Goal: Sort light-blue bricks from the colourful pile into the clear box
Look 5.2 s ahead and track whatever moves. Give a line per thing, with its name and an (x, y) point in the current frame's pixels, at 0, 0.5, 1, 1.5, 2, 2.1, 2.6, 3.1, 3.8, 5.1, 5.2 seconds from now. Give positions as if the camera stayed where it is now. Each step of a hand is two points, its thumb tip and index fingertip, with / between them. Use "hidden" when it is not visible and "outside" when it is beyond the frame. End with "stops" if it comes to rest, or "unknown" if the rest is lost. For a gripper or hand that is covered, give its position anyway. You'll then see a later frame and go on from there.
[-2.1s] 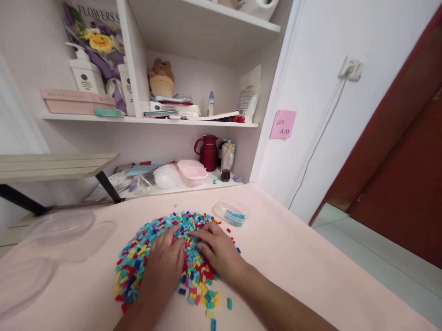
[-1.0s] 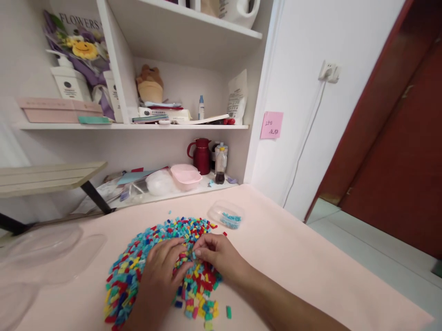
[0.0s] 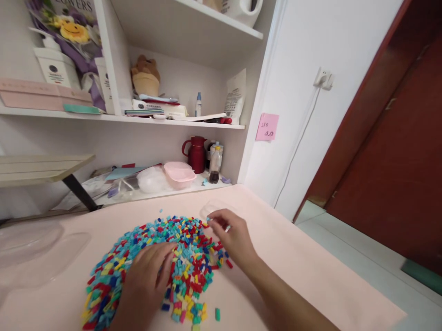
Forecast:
light-blue brick: (208, 220) (227, 206) hidden hidden hidden hidden hidden hidden hidden hidden hidden
light-blue brick: hidden hidden hidden hidden hidden hidden (188, 253) (182, 262) (184, 259) hidden hidden
left hand: (170, 259)/(176, 248) (166, 255)/(172, 248) (167, 257)/(174, 251) (167, 257)/(175, 253) (168, 258)/(176, 254) (169, 258)/(177, 254) (174, 260)/(181, 253) (182, 263)/(186, 260) (177, 261)/(187, 256) (165, 256)/(177, 251) (166, 256)/(177, 251)
right hand: (210, 223)/(208, 223) (229, 208)/(227, 207) (207, 231)/(202, 231) (190, 272)/(185, 268) (195, 277)/(191, 267) (195, 276)/(192, 268) (188, 253)/(189, 254) (182, 261)/(185, 262) (181, 262)/(185, 261) (192, 261)/(184, 257) (192, 261)/(185, 257)

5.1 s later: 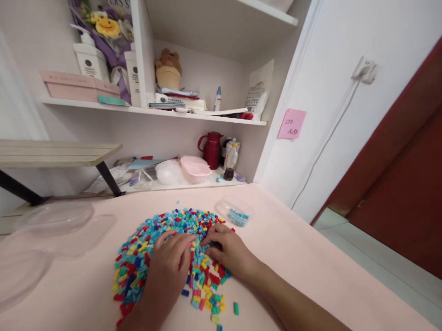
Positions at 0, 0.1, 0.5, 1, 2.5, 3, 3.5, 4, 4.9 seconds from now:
light-blue brick: hidden hidden hidden hidden (201, 250) (201, 248) (200, 245) (209, 236) hidden
left hand: (187, 244)/(197, 240) (187, 244)/(197, 240) (187, 245)/(198, 240) (190, 244)/(198, 243) (197, 248)/(202, 247) (196, 248)/(202, 247) (194, 247)/(202, 245) (194, 248)/(201, 244) (191, 249)/(201, 250)
right hand: (209, 252)/(202, 247) (209, 253)/(202, 247) (209, 250)/(205, 250) (206, 253)/(201, 247) (203, 255)/(200, 251) (203, 251)/(201, 249) (203, 245)/(202, 252) (213, 235)/(210, 237) (203, 255)/(196, 244)

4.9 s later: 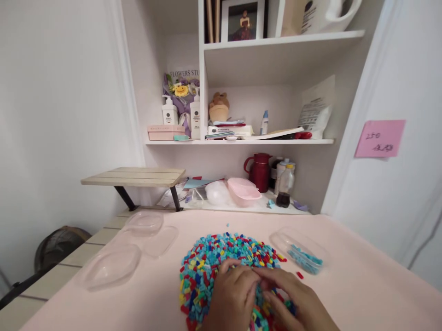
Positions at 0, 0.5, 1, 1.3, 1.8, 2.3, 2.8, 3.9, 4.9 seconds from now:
light-blue brick: hidden hidden hidden hidden hidden hidden (265, 280) (262, 279) (310, 240)
left hand: (252, 279)/(263, 284) (252, 277)/(261, 278) (250, 273)/(257, 271) (241, 262)/(245, 258) (241, 266)/(249, 263) (242, 268)/(253, 270) (253, 277)/(258, 271) (258, 283)/(262, 284) (253, 273)/(257, 272)
right hand: (267, 292)/(255, 275) (264, 293)/(251, 269) (267, 287)/(253, 267) (270, 278)/(260, 274) (265, 295)/(253, 284) (266, 293)/(260, 290) (270, 279)/(269, 285) (267, 285)/(256, 275) (315, 245)/(307, 239)

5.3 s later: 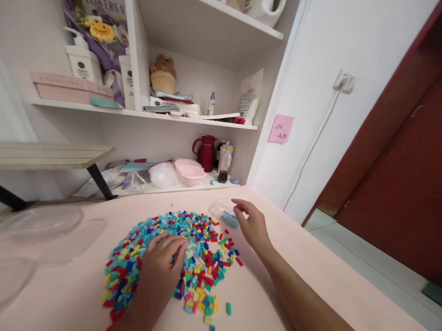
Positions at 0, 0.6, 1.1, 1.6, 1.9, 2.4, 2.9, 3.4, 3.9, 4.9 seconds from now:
light-blue brick: hidden hidden hidden hidden (195, 257) (195, 248) (195, 247) (235, 202) hidden hidden
left hand: (185, 245)/(189, 245) (183, 243)/(188, 243) (182, 243)/(188, 245) (183, 244)/(189, 245) (184, 245)/(190, 246) (190, 249)/(196, 246) (190, 249)/(194, 246) (178, 243)/(185, 236) (178, 242)/(185, 237) (181, 243)/(189, 241)
right hand: (238, 210)/(233, 201) (208, 243)/(200, 242) (204, 258)/(194, 256) (200, 261)/(193, 257) (201, 257)/(195, 257) (196, 248)/(195, 250) (194, 253)/(193, 250) (236, 205)/(234, 204) (226, 218)/(219, 215) (204, 254)/(193, 250)

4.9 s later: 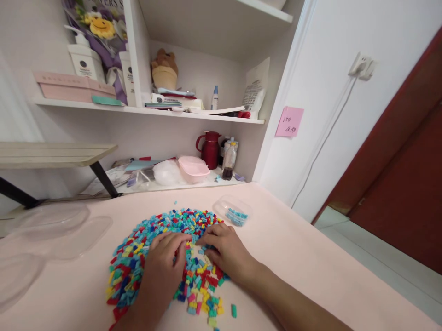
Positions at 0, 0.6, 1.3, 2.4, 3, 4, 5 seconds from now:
left hand: (183, 242)/(192, 240) (183, 243)/(194, 240) (192, 246)/(196, 237) (182, 243)/(190, 237) (183, 243)/(192, 237) (182, 243)/(193, 238) (192, 247)/(197, 245)
right hand: (208, 252)/(197, 248) (207, 253)/(197, 251) (200, 248)/(196, 247) (230, 216)/(223, 213) (213, 255)/(211, 247) (212, 254)/(210, 248) (207, 236)/(203, 246)

